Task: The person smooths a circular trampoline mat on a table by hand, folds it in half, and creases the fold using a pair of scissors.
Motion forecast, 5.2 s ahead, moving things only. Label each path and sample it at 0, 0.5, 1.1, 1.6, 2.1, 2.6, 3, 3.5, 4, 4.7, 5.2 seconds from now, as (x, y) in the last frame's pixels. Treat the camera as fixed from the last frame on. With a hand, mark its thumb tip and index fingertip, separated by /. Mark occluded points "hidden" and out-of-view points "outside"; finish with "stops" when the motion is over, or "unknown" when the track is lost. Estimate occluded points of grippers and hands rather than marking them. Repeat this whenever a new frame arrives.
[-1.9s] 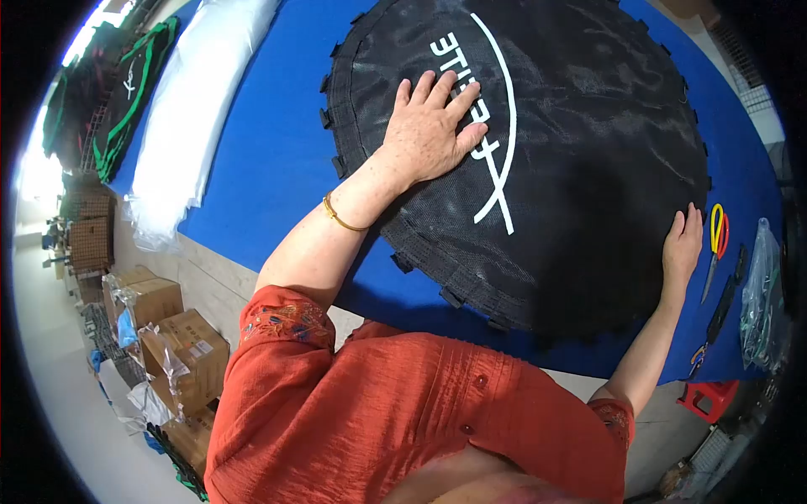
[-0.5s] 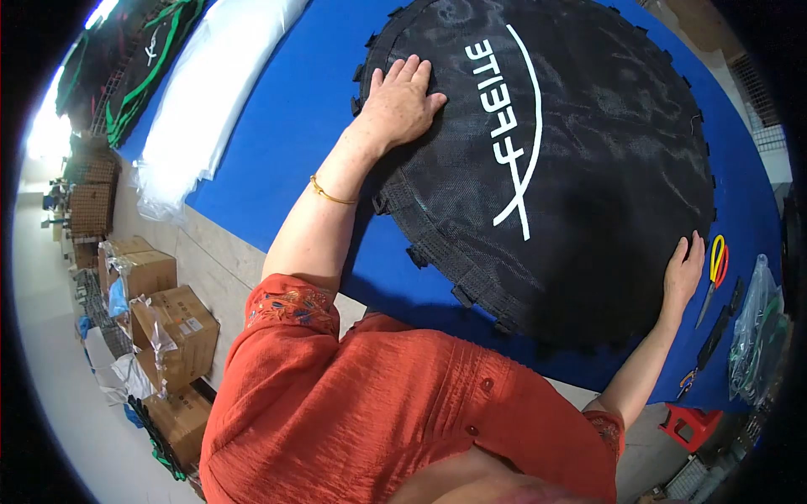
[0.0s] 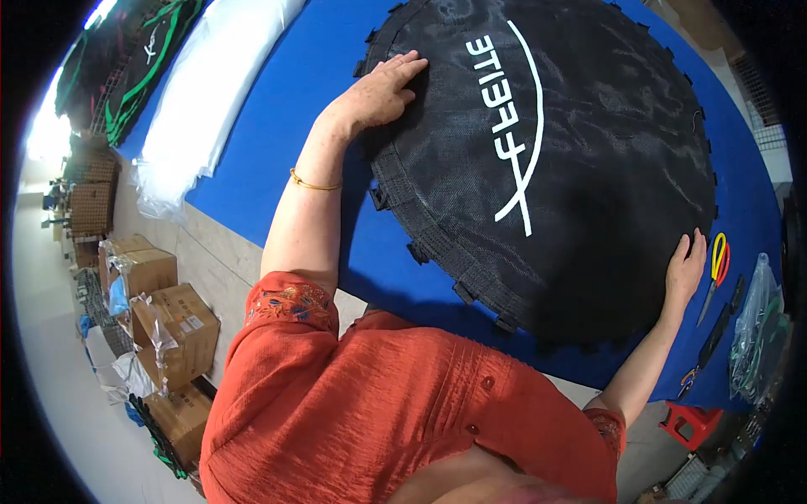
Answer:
left hand: (408, 94)/(424, 60) (386, 97)/(423, 60) (386, 98)/(426, 61) (385, 94)/(428, 60) (385, 94)/(425, 60) (385, 94)/(426, 61) (387, 92)/(426, 61) (398, 70)/(374, 38) (398, 72)/(356, 56) (391, 61)/(363, 62) (395, 50)/(368, 62)

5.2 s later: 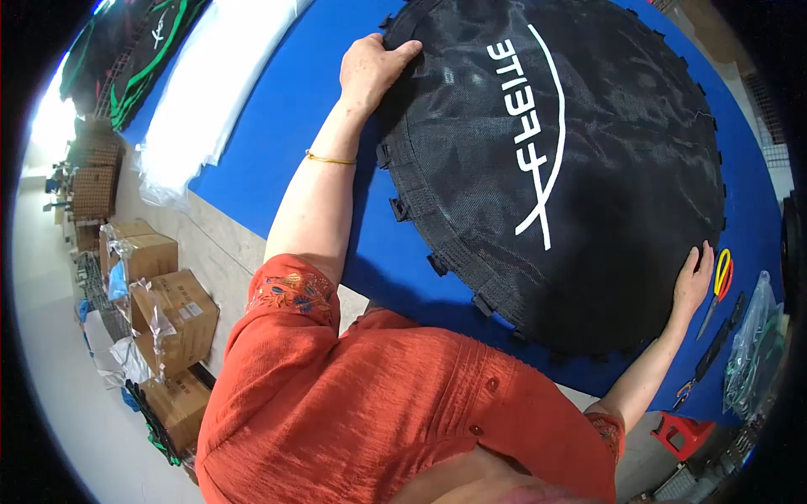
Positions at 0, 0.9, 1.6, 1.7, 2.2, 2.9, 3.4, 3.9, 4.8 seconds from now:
left hand: (420, 46)/(389, 56) (415, 50)/(387, 53) (415, 49)/(387, 54) (415, 49)/(387, 56) (415, 48)/(386, 55) (414, 47)/(385, 58) (408, 46)/(384, 57) (399, 44)/(380, 51) (487, 109)/(477, 74)

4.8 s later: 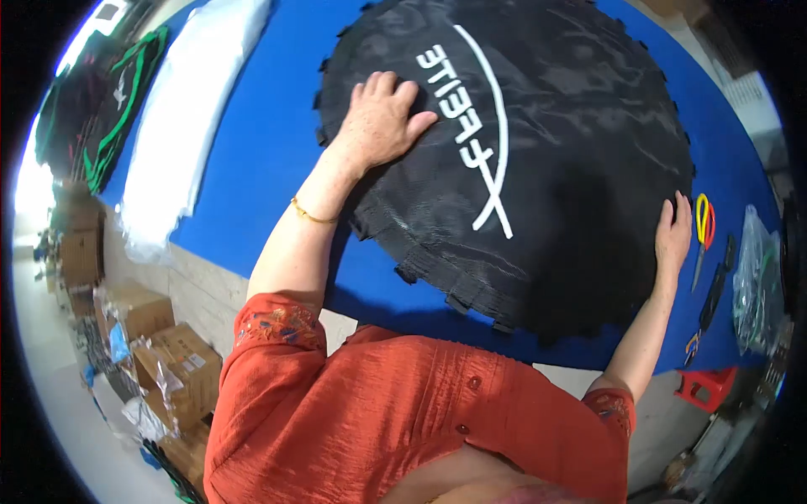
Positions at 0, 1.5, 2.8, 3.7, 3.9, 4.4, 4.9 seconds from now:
scissors with yellow and red handles: (702, 241) (706, 249) (638, 131) (541, 74) (539, 69) (525, 63) (501, 66)
right hand: (669, 202)/(680, 193) (703, 225)/(715, 230) (638, 125)/(632, 130) (519, 73)/(556, 78) (514, 66)/(550, 70) (502, 60)/(539, 65) (478, 66)/(516, 65)

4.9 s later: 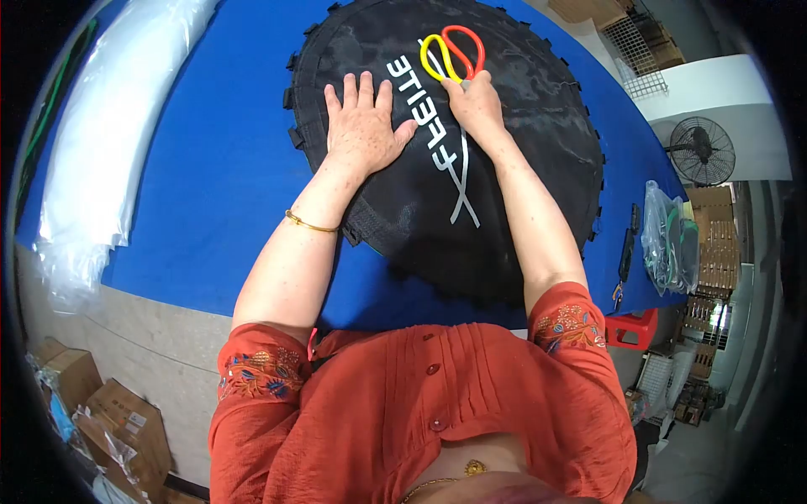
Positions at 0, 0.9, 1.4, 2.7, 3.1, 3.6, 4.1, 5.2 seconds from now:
scissors with yellow and red handles: (465, 82) (499, 124) (480, 129) (557, 149) (503, 134) (519, 130) (537, 166) (541, 133)
right hand: (447, 81)/(476, 82) (482, 121)/(507, 126) (463, 126)/(490, 131) (539, 142)/(555, 152) (488, 132)/(511, 134) (502, 127)/(521, 134) (522, 163)/(539, 169) (523, 126)/(531, 135)

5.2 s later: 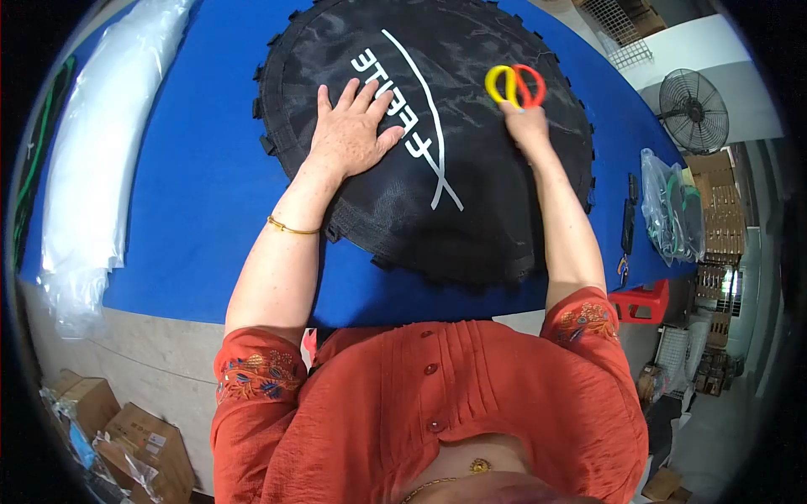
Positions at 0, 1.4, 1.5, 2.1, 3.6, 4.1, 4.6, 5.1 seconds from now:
scissors with yellow and red handles: (521, 108) (527, 125) (508, 137) (504, 120) (608, 207) (613, 197) stops
left hand: (399, 130)/(387, 91) (398, 131)/(388, 92) (398, 131)/(388, 91) (398, 130)/(387, 92) (381, 125)/(372, 88) (387, 130)/(370, 94) (329, 151)/(299, 119) (417, 230)/(423, 206)
right hand: (500, 104)/(511, 113) (509, 120)/(517, 132) (498, 132)/(509, 138) (488, 124)/(499, 136) (600, 198)/(606, 211) (605, 195)/(611, 206) (513, 227)/(517, 192) (493, 148)/(487, 133)

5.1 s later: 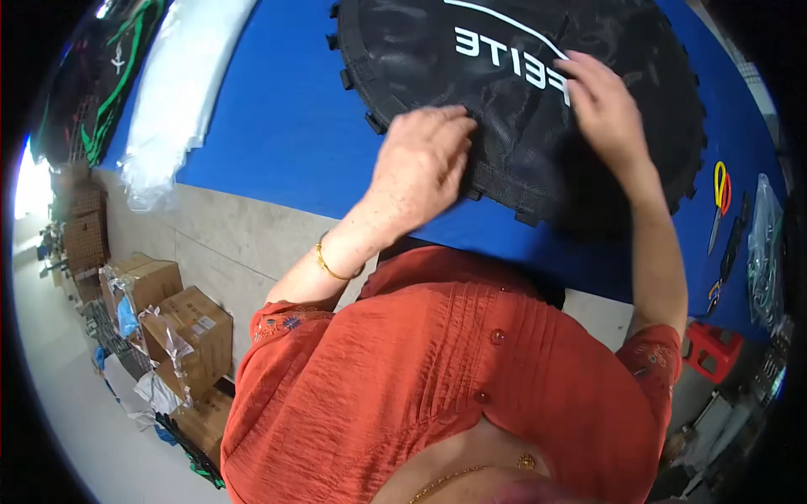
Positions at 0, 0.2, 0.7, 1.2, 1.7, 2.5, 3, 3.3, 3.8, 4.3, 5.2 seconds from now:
left hand: (462, 148)/(472, 122) (442, 132)/(452, 111) (436, 134)/(449, 104) (436, 135)/(443, 110) (428, 123)/(434, 107) (421, 79)/(405, 33) (423, 9)/outside outside outside unknown
right hand: (574, 82)/(568, 64) (502, 109)/(490, 91) (504, 116)/(475, 96) (471, 146)/(457, 109) (460, 160)/(447, 112) (459, 160)/(448, 112) (461, 162)/(448, 114) stops

